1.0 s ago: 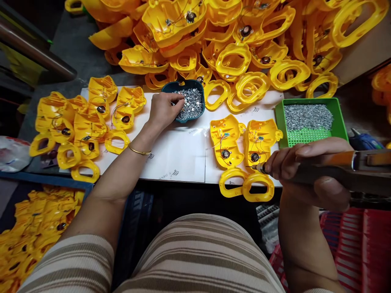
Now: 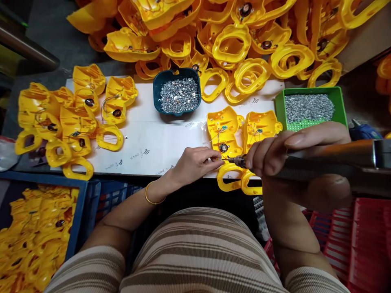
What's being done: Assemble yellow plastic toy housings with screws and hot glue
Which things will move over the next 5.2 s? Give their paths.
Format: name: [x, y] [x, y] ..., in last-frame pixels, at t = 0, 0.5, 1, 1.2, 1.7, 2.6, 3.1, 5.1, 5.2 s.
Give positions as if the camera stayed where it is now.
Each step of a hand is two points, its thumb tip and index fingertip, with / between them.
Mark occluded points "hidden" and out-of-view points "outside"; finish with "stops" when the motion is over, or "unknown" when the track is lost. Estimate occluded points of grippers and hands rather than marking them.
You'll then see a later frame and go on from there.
electric screwdriver: [327, 165] [308, 160] [303, 162] [304, 155] [284, 140] [292, 117] outside [381, 172] [381, 172]
blue hot glue gun: hidden hidden hidden hidden hidden hidden hidden [377, 248] [325, 212]
yellow toy housing with ring handle: [224, 142] [224, 142] [224, 142] [224, 142] [222, 140] [220, 140] [224, 143] [215, 131] [213, 128]
yellow toy housing with ring handle: [260, 134] [260, 134] [260, 134] [260, 134] [260, 134] [260, 134] [260, 134] [235, 170] [233, 170]
left hand: [223, 159]/[221, 159] [223, 164]/[225, 155] [223, 165]/[225, 163] [225, 173]/[223, 163] [231, 192]/[238, 172] [226, 192]/[236, 181] [222, 189]/[226, 180] [229, 180]/[243, 145] [228, 179]/[242, 143]
right hand: [336, 176]/[298, 143] [306, 164]/[286, 142] [310, 183]/[277, 150] [313, 167]/[284, 138] [260, 149]/[251, 128] [227, 150]/[222, 135] outside/[383, 162] [293, 222]/[281, 209] [288, 217]/[277, 208]

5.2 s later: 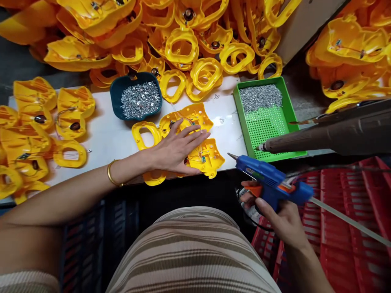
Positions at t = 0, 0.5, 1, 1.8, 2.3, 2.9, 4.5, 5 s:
blue hot glue gun: [272, 181] [261, 173] [258, 172] [259, 172] [261, 171] [250, 142] [358, 232] [328, 169]
left hand: [202, 171]/[209, 134] [218, 175]/[211, 134] [218, 173]/[211, 134] unknown
right hand: [253, 194]/[245, 188] [252, 187]/[245, 186] [247, 184]/[245, 192] [249, 186]/[259, 202] [258, 185]/[251, 193] [238, 152]/[233, 156] [322, 223]/[312, 203] unknown

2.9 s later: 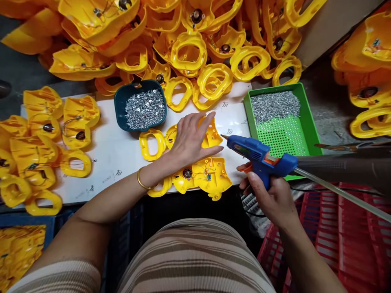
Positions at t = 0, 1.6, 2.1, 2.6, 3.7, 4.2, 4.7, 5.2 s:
blue hot glue gun: [260, 158] outside [358, 200] [331, 132] stops
left hand: [221, 147]/[213, 114] [221, 148]/[215, 118] [199, 153]/[193, 134] [201, 179]/[194, 159] [221, 176]/[222, 174] [220, 179]/[218, 179] [221, 179]/[218, 179] [213, 181]/[214, 181]
right hand: [246, 171]/[240, 172] [351, 274]/[335, 239] unknown

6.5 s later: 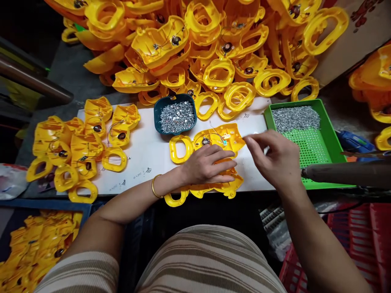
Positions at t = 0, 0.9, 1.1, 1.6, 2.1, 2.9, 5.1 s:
yellow toy housing with ring handle: [211, 140] [218, 144] [218, 144] [213, 143] [215, 143] [213, 146] hidden
left hand: [237, 179]/[234, 163] [235, 129]/[237, 129] [239, 131]/[237, 132] [239, 137]/[234, 139] [237, 138]/[236, 140] [242, 138]/[241, 131] unknown
right hand: [244, 138]/[240, 139] [242, 123]/[239, 125] [242, 126]/[239, 126] [243, 138]/[235, 136] [240, 132]/[234, 140] [237, 132]/[233, 136] unknown

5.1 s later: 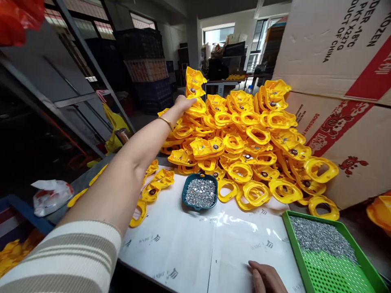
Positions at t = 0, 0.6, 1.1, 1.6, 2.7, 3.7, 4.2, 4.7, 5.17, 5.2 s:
yellow toy housing with ring handle: hidden hidden [102, 185] [95, 188] [81, 191] [211, 252] [219, 253] stops
yellow toy housing with ring handle: [127, 218] [127, 218] [127, 218] [127, 218] [120, 199] [254, 275] [257, 273] stops

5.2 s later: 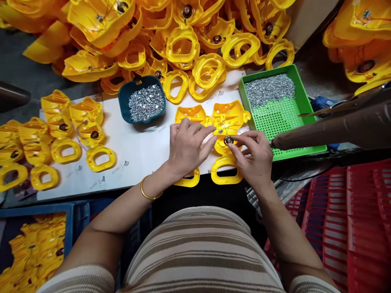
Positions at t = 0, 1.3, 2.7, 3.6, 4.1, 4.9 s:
yellow toy housing with ring handle: [227, 133] [226, 132] [220, 135] stops
left hand: [217, 136]/[216, 130] [220, 142]/[216, 135] [218, 137]/[221, 138] [210, 166]/[204, 160] [211, 164]/[206, 164] [213, 164]/[207, 165]
right hand: [230, 144]/[230, 137] [225, 143]/[224, 141] [235, 151]/[229, 146] [224, 150]/[221, 149] [222, 150]/[219, 150] [223, 164]/[216, 153]

